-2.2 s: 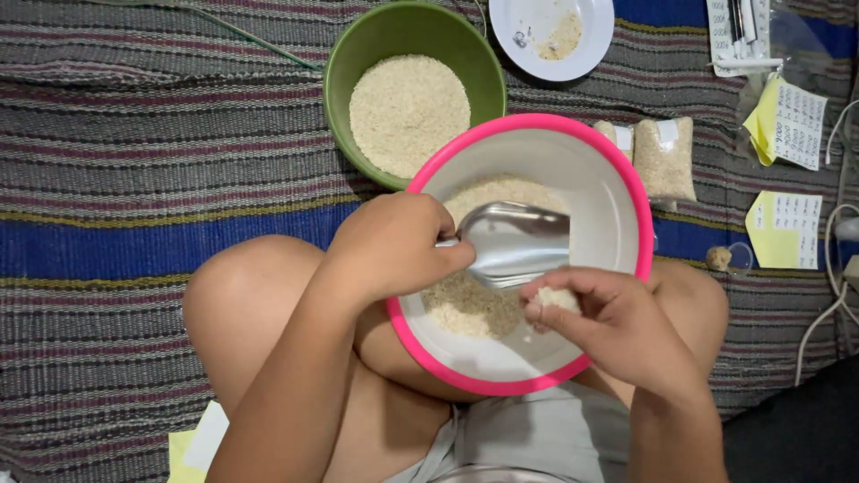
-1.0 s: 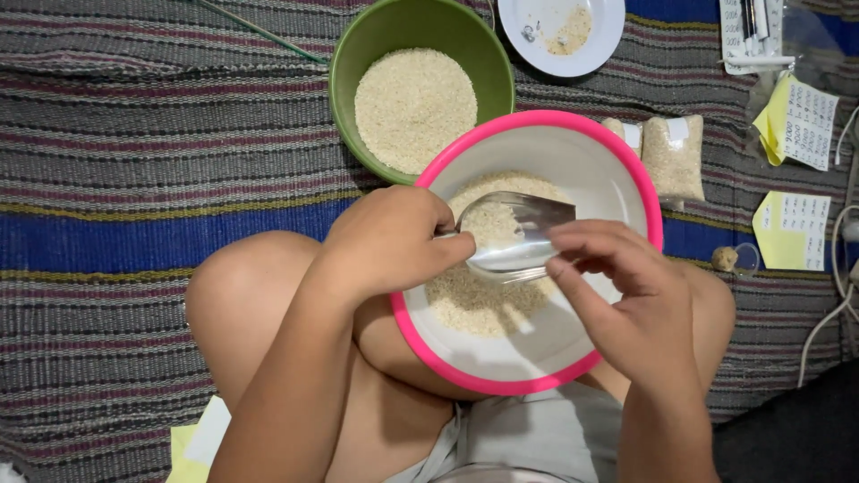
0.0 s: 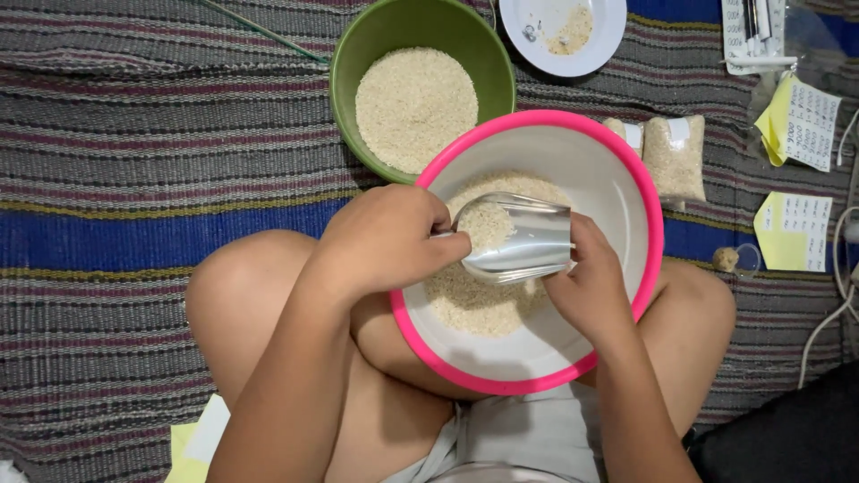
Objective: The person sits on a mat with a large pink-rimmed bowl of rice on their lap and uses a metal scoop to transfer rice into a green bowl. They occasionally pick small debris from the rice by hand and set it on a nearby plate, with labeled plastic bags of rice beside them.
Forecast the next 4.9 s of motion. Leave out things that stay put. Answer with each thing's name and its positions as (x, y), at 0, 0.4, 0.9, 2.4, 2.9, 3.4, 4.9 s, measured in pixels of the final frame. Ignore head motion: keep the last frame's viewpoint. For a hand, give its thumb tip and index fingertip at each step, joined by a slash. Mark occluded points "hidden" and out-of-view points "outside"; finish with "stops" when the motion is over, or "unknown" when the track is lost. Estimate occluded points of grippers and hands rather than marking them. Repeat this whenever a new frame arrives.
right hand: (550, 260)/(544, 214) (552, 257)/(548, 213) (530, 276)/(528, 242) (503, 296)/(506, 272) (499, 294)/(501, 273) (497, 296)/(501, 274) (504, 306)/(510, 285)

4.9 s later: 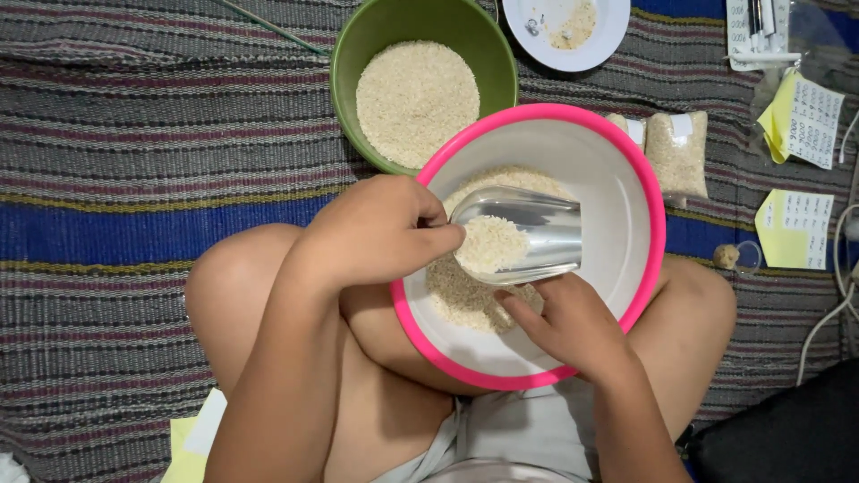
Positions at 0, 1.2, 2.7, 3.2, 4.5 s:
metal scoop: (514, 235) (505, 229) outside outside outside
pink-rimmed white bowl: (529, 247) (529, 247) (528, 201) (523, 215) (469, 234)
left hand: (444, 236)/(425, 255) (446, 241)/(426, 240) (377, 8)/(360, 18) (394, 33)/(381, 48) (370, 1)/(352, 27)
right hand: (507, 301)/(513, 280) (537, 282)/(503, 249) (630, 253)/(617, 219) (699, 303)/(671, 264) (601, 168)/(574, 150)

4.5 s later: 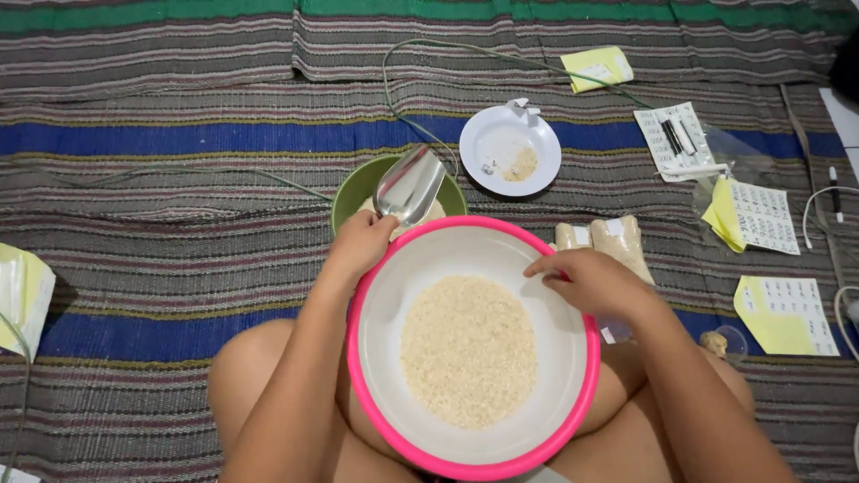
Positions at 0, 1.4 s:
right hand: (550, 285)/(533, 279) (476, 399)/(462, 396)

